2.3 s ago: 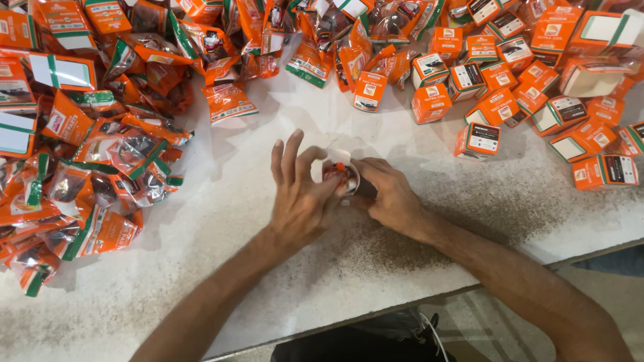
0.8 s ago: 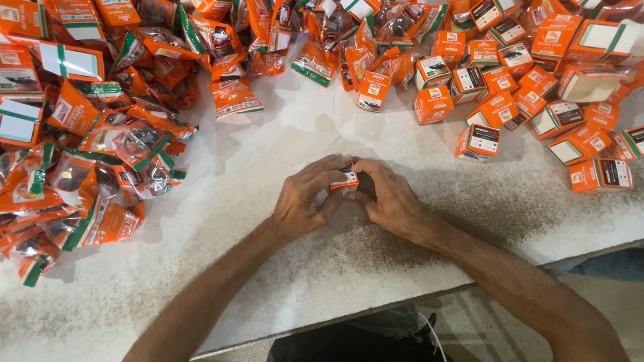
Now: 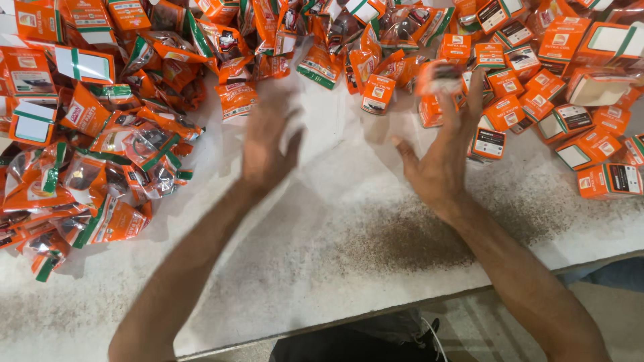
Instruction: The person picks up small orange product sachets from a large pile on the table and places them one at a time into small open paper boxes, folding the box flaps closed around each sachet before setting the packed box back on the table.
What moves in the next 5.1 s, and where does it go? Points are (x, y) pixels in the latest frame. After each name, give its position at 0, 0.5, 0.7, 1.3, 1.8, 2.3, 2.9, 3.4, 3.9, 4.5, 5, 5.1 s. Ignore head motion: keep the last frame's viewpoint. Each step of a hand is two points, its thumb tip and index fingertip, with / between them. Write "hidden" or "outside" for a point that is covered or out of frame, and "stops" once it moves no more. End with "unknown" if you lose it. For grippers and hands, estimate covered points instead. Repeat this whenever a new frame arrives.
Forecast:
small orange paper box: (441, 78) (462, 17) (462, 17) (462, 17) (462, 17) (462, 17) (462, 17) (462, 17) (462, 17) (462, 17) hidden hidden
small orange paper box: hidden hidden (373, 153) (349, 181) (357, 176) (353, 178) (342, 177) (349, 182) (358, 186) (467, 106) hidden hidden
orange and clear sachet: (238, 101) (238, 101) (238, 101) (287, 151) (348, 180) hidden hidden hidden hidden hidden hidden hidden
left hand: (301, 127)/(299, 103) (315, 39)/(326, 8) (352, 190)/(364, 180) (285, 167)/(294, 142) (348, 200)/(346, 172) (348, 178)/(345, 170) (340, 167)/(340, 168) (341, 182)/(343, 163) (349, 208)/(347, 193) (324, 200)/(324, 177) (340, 212)/(330, 174) (344, 215)/(332, 177)
right hand: (388, 141)/(427, 102) (370, 173)/(373, 139) (379, 164)/(368, 139) (350, 203)/(348, 168) (360, 201)/(356, 169) (354, 201)/(354, 162) (348, 201)/(349, 169) (350, 201)/(358, 178) (351, 202)/(360, 169) (445, 122)/(466, 80) outside outside

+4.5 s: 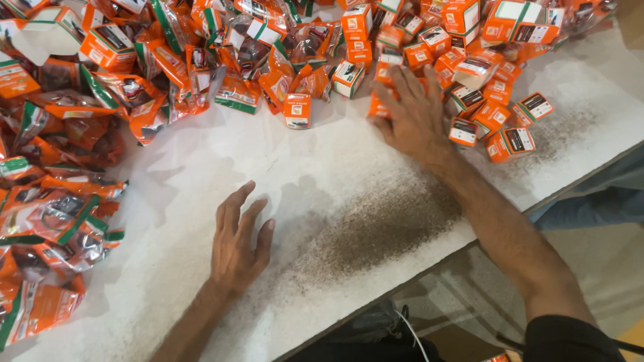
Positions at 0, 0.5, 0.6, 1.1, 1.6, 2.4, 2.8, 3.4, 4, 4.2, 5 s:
small orange box with black label: hidden hidden hidden hidden hidden (92, 42) (111, 210) stops
left hand: (271, 222)/(264, 199) (291, 229)/(273, 195) (295, 232)/(275, 197) (313, 229)/(291, 193) (336, 203)/(333, 200) (354, 230)/(330, 196) (364, 208)/(340, 182) (356, 191)/(344, 179) (319, 196)/(303, 160) (282, 170)/(254, 137) (272, 186)/(258, 152)
right hand: (368, 121)/(375, 80) outside outside outside outside (106, 35)/(93, 14) outside (102, 78)/(64, 51) outside (222, 4)/outside (341, 123)/(322, 94)

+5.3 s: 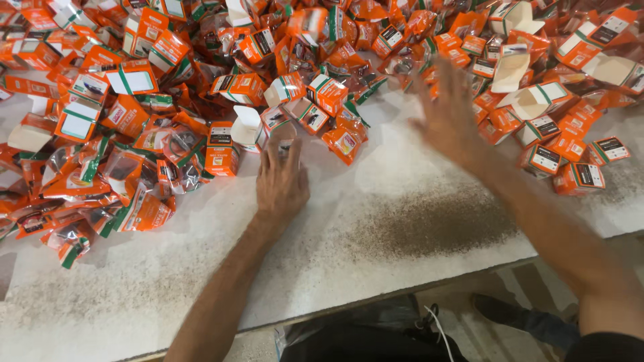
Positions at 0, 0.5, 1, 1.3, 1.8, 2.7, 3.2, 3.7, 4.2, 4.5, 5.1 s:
small orange paper box: (280, 129) (390, 181) (377, 190) (368, 204) (356, 195) (352, 191) (352, 193) (346, 202) (339, 198) (338, 194) (418, 116)
orange and clear sachet: (345, 138) (349, 130) (323, 134) (360, 201) (349, 198) (348, 193) (352, 195) (344, 203) hidden hidden hidden
left hand: (306, 172)/(304, 142) (351, 167)/(358, 135) (332, 150)/(326, 124) (352, 223)/(355, 213) (353, 218)/(352, 190) (352, 192)/(345, 178) (339, 188)/(335, 182) (334, 199)/(341, 201) (328, 210)/(335, 185) (333, 208)/(331, 197) (283, 155)/(266, 142)
right hand: (409, 124)/(411, 77) (397, 199)/(384, 180) (372, 212)/(377, 181) (361, 221)/(356, 192) (357, 224)/(355, 182) (351, 216)/(351, 177) (356, 218)/(368, 170) (362, 225)/(351, 189) (346, 212)/(348, 180) (339, 210)/(345, 176) (373, 161)/(398, 119)

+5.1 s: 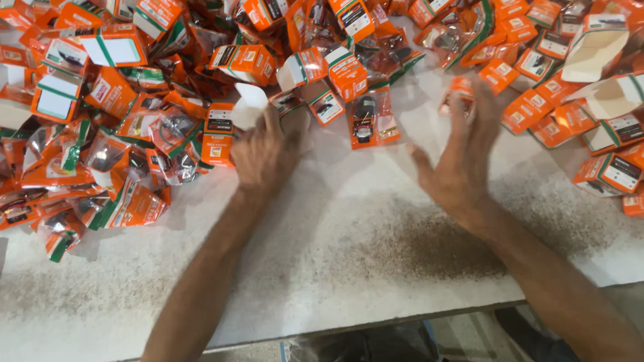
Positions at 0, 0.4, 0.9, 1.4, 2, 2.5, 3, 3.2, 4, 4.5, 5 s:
small orange paper box: (460, 98) (489, 72) stops
small orange paper box: (289, 111) (380, 190) (367, 175) (367, 180) (359, 179) (359, 178) (369, 185) (365, 187) (413, 130) (451, 92) (451, 92)
orange and clear sachet: (372, 119) (372, 119) (342, 105) (366, 200) (359, 180) (357, 180) hidden hidden hidden hidden hidden
small orange paper box: (302, 68) (302, 68) (302, 68) (302, 68) (302, 68) (302, 68) (302, 68) (302, 68) (302, 68) (433, 126) (386, 157)
left hand: (297, 132)/(278, 118) (353, 154)/(379, 134) (326, 125)/(338, 92) (350, 208)/(365, 182) (362, 173)/(354, 156) (346, 175)/(356, 165) (353, 186)/(363, 169) (357, 205)/(366, 181) (321, 158)/(326, 137) (365, 130)/(378, 104) (356, 100)/(366, 60)
right hand: (399, 149)/(436, 101) (370, 210)/(362, 169) (367, 199)/(375, 146) (371, 212)/(368, 172) (361, 206)/(367, 166) (365, 202)/(363, 169) (368, 203)/(375, 175) (373, 205)/(381, 172) (389, 162)/(399, 131) (396, 150)/(408, 120) (368, 187)/(378, 147)

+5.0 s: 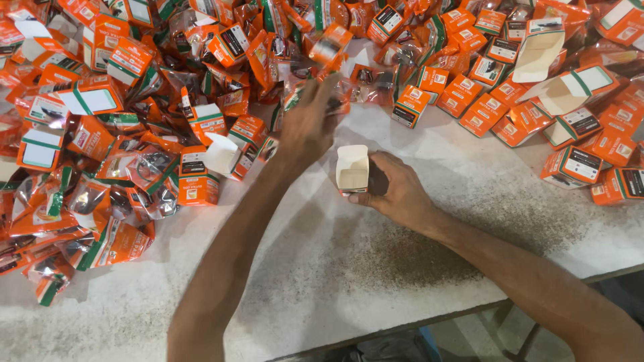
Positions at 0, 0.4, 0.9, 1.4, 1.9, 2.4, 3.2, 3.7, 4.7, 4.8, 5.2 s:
small orange paper box: (353, 173) (358, 198) (344, 191) (337, 191) (338, 195) (346, 199) (447, 67) stops
orange and clear sachet: (317, 98) (341, 194) (342, 193) (335, 198) hidden hidden hidden hidden hidden hidden hidden
small orange paper box: (271, 151) (271, 151) (271, 151) (271, 151) (271, 151) (271, 151) (357, 159) (348, 167) (334, 192) (332, 193) (326, 196)
orange and clear sachet: hidden (300, 114) (300, 114) (300, 114) (300, 114) (300, 114) (301, 119) (307, 118) (336, 195) (337, 193) (322, 192)
left hand: (332, 119)/(335, 82) (336, 211)/(339, 193) (340, 190)/(336, 176) (337, 180)/(337, 180) (334, 192)/(336, 172) (338, 219)/(339, 211) (319, 146)/(322, 111) (298, 75)/(257, 26) (334, 200)/(332, 186) (329, 190)/(315, 172) (331, 189)/(330, 182)
right hand: (350, 201)/(356, 162) (350, 215)/(348, 177) (350, 219)/(345, 175) (349, 216)/(343, 183) (348, 214)/(351, 190) (355, 216)/(354, 191) (357, 183)/(366, 145) (351, 188)/(360, 150) (346, 215)/(340, 177) (341, 217)/(337, 176) (342, 212)/(336, 181)

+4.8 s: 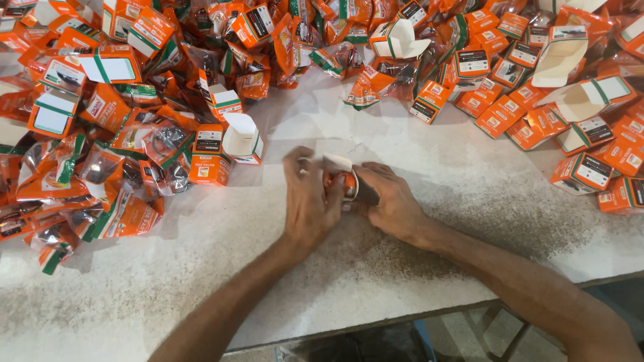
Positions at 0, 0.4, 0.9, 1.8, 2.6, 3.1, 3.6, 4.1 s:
small orange paper box: (344, 183) (337, 186) (343, 189) (413, 107) (403, 117) stops
orange and clear sachet: (345, 185) (330, 184) hidden hidden hidden hidden hidden hidden
small orange paper box: (243, 140) (243, 140) (243, 140) (242, 135) (361, 170) (360, 173) (347, 171) (343, 171)
orange and clear sachet: (369, 87) (369, 87) (369, 87) (369, 87) (328, 108) (351, 174) (344, 172) (341, 173)
left hand: (338, 182)/(326, 162) (339, 181)/(338, 174) (331, 186)/(336, 167) (265, 157)/(256, 140) (333, 121)/(331, 99) (337, 187)/(349, 170) (340, 167)/(333, 154) (324, 166)/(337, 162)
right hand: (347, 209)/(346, 169) (349, 204)/(345, 173) (350, 204)/(354, 181) (381, 156)/(401, 122) (355, 204)/(367, 146) (354, 200)/(353, 166) (350, 193)/(358, 147) (356, 193)/(348, 167)

